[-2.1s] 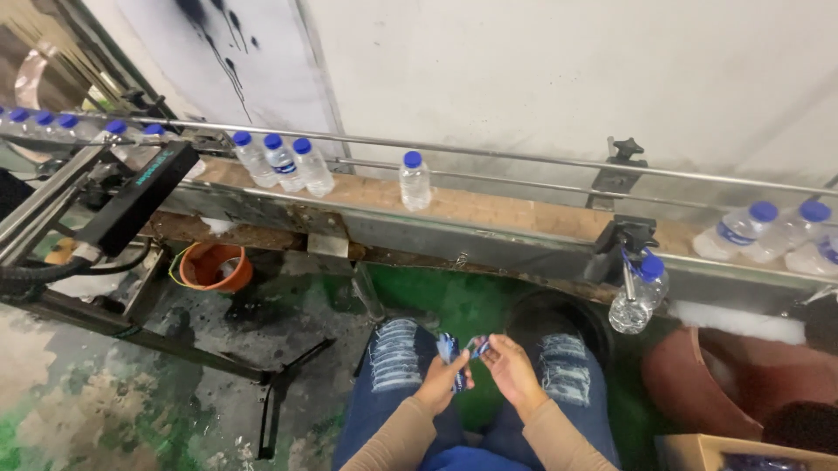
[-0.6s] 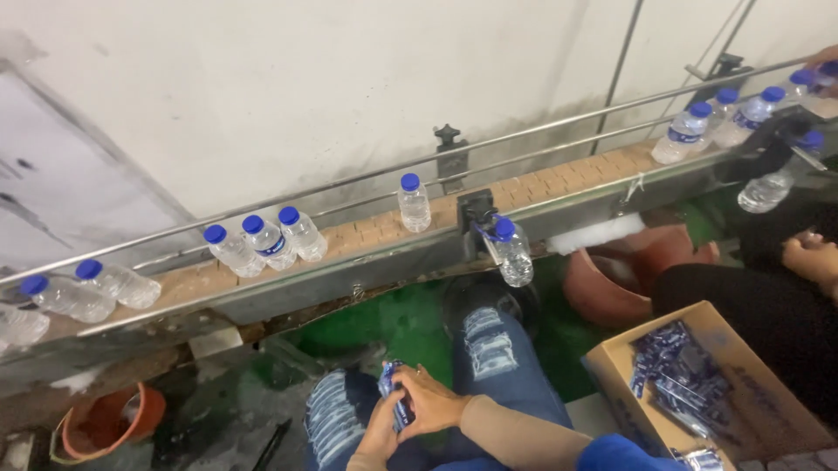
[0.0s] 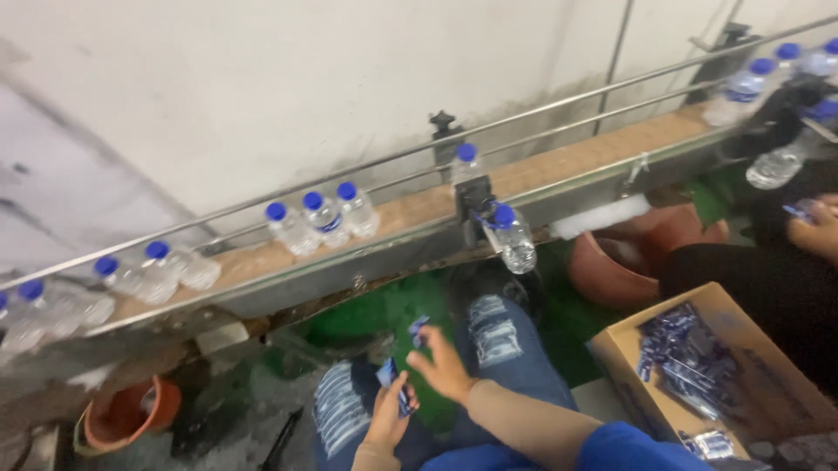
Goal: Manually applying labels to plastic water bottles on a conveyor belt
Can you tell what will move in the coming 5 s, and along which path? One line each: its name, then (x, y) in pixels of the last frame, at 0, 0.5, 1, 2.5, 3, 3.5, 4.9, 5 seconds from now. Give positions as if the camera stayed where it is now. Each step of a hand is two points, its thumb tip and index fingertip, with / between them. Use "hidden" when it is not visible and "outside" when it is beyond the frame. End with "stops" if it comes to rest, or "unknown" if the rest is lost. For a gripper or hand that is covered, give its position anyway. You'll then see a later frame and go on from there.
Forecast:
blue sleeve label: (419, 330) (339, 226) (226, 219) (610, 128) stops
blue sleeve label: hidden hidden hidden (263, 278) (231, 212) (330, 206) (452, 176) (452, 176)
left hand: (407, 373)/(407, 379) (409, 385)/(417, 374) (415, 378)/(420, 374) (391, 369)/(402, 375) (396, 376)/(404, 362) stops
right hand: (410, 355)/(417, 330) (341, 235)/(346, 232) (261, 228)/(262, 226) (329, 271)/(335, 270) (314, 204)/(321, 206) (376, 222)/(365, 193) (403, 208)/(405, 200) (401, 223)/(383, 180)

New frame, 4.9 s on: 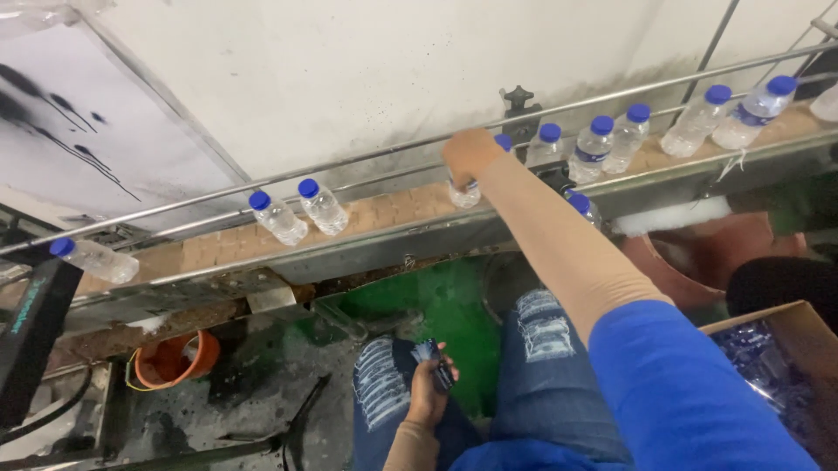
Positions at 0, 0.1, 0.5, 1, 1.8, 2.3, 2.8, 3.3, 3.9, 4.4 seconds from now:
blue sleeve label: (457, 181) (464, 179) (731, 123) (731, 123) (731, 123) (731, 123) (731, 123) hidden hidden hidden
blue sleeve label: hidden hidden hidden (375, 225) (441, 177) (528, 189) (528, 189) (528, 189) hidden hidden
blue sleeve label: hidden hidden hidden hidden hidden hidden hidden (422, 370) (417, 343) (246, 271)
left hand: (436, 360)/(444, 344) (438, 360)/(442, 344) (431, 351)/(429, 346) (430, 346)/(433, 352) (436, 345)/(435, 348) (434, 357)/(435, 342) (447, 345)/(446, 345) (450, 349)/(445, 346) (447, 346)/(451, 355) (450, 361)/(446, 348)
right hand: (465, 187)/(469, 180) (462, 203)/(447, 157) (430, 361)/(428, 331) (388, 218)/(387, 230) (446, 184)/(451, 172) (454, 322)/(451, 310) (460, 360)/(459, 366) (450, 352)/(444, 346) (452, 298)/(452, 299) (352, 209)/(349, 197)

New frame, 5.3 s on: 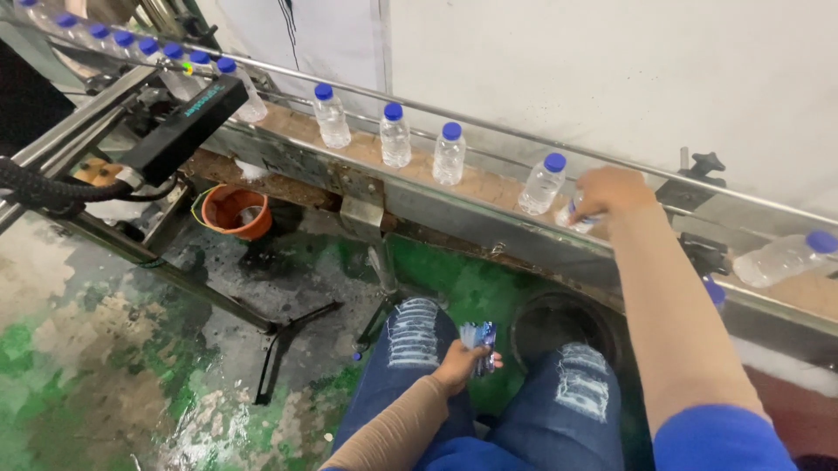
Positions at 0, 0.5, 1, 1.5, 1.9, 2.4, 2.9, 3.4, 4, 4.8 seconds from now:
bundle of blue labels: (481, 345) (461, 341) (471, 344) (479, 342) (474, 340) (465, 333) (474, 345) (478, 344) (472, 340) (473, 347)
blue sleeve label: (579, 209) (771, 257) (771, 257) (771, 257) (771, 257) hidden hidden hidden hidden hidden
blue sleeve label: hidden (479, 339) (502, 143) (537, 189) (587, 204) (587, 204) (587, 204) (587, 204) (587, 204) hidden
blue sleeve label: hidden hidden hidden hidden hidden (482, 311) (498, 140) (538, 168) (607, 213) (607, 213)
left hand: (488, 347)/(492, 345) (474, 327)/(480, 332) (474, 340)/(486, 333) (490, 341)/(493, 341) (488, 336)/(487, 334) (476, 320)/(480, 326) (478, 340)/(492, 339) (486, 343)/(494, 341) (487, 337)/(485, 337) (479, 345)/(489, 337)
right hand: (569, 225)/(576, 186) (479, 340)/(483, 347) (491, 153)/(494, 153) (537, 202)/(536, 180) (512, 234)/(530, 198) (489, 305)/(479, 307) (491, 150)/(495, 145) (538, 180)/(527, 146) (507, 262)/(515, 234) (577, 177)/(581, 167)

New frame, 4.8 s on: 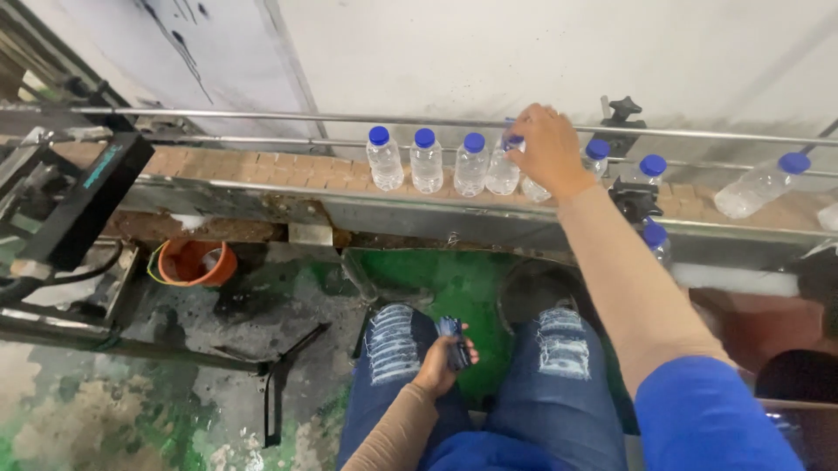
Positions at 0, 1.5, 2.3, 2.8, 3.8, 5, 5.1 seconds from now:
blue sleeve label: (513, 135) outside outside outside hidden hidden hidden
blue sleeve label: hidden (488, 304) (687, 190) (748, 193) hidden hidden hidden
right hand: (503, 153)/(505, 141) (489, 286)/(481, 294) (678, 198)/(674, 176) (479, 344)/(471, 273) (473, 345)/(476, 300) (474, 336)/(465, 332) (471, 335)/(465, 331)

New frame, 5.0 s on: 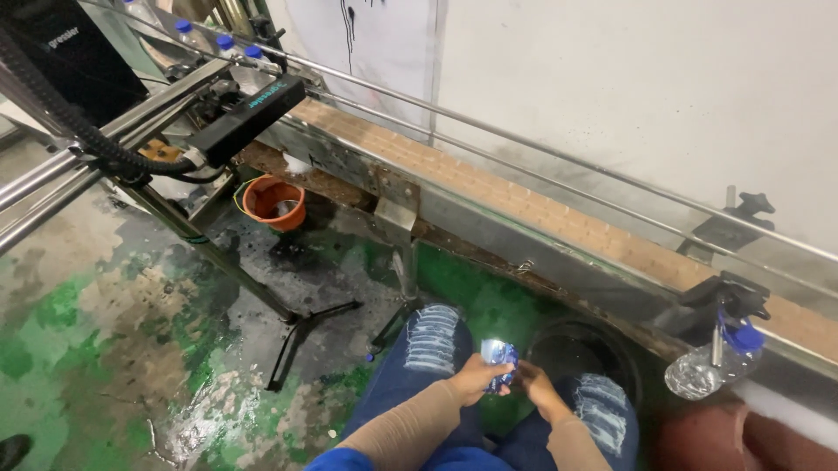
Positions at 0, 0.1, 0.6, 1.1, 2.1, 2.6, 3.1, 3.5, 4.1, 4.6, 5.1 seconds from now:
blue sleeve label: hidden hidden hidden hidden hidden (533, 355) (522, 183) (497, 115) (554, 167) (643, 162) (643, 162)
blue sleeve label: hidden hidden hidden hidden hidden hidden hidden hidden hidden (518, 339) (497, 57)
left hand: (516, 366)/(513, 365) (516, 365)/(512, 365) (514, 368)/(515, 368) (513, 368)/(512, 368) (520, 372)/(521, 364) (512, 358)/(507, 357) (510, 357)/(509, 371) (507, 373)/(515, 367) (518, 372)/(520, 370) (503, 351)/(506, 356) (510, 353)/(516, 364)
right hand: (511, 371)/(503, 364) (509, 369)/(504, 363) (512, 373)/(505, 365) (508, 377)/(504, 362) (514, 365)/(507, 362) (534, 359)/(526, 356) (507, 210)/(511, 195) (497, 156)/(500, 151) (540, 223)/(542, 169) (508, 363)/(512, 360) (460, 169)/(456, 171)

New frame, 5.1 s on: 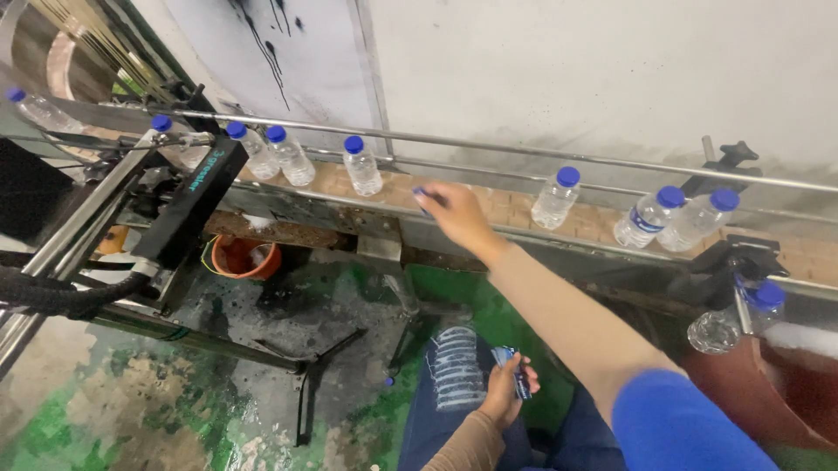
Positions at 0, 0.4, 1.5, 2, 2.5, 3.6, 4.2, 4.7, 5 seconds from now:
bundle of blue labels: (513, 370) (507, 368) (490, 348) (500, 348) (491, 384) (481, 352) (498, 361) (500, 359) (498, 353)
blue sleeve label: (426, 196) (363, 106) (730, 209) (730, 209) (730, 209) (730, 209) (730, 209) (730, 209) hidden
blue sleeve label: hidden hidden hidden (550, 316) (499, 154) outside stops
blue sleeve label: hidden hidden hidden hidden hidden hidden (579, 158) (614, 202) (667, 205)
left hand: (519, 352)/(527, 362) (513, 364)/(524, 357) (505, 334)/(500, 330) (511, 331)/(521, 336) (501, 384)/(507, 368) (498, 338)/(492, 333) (503, 341)/(517, 355) (508, 359)/(521, 347) (515, 346)/(506, 342)
right hand: (418, 195)/(414, 195) (393, 148)/(400, 151) (496, 324)/(495, 285) (524, 286)/(518, 288) (481, 164)/(479, 159) (501, 337)/(493, 311) (563, 172)/(566, 166) (614, 212)/(619, 196) (579, 234)/(583, 223)

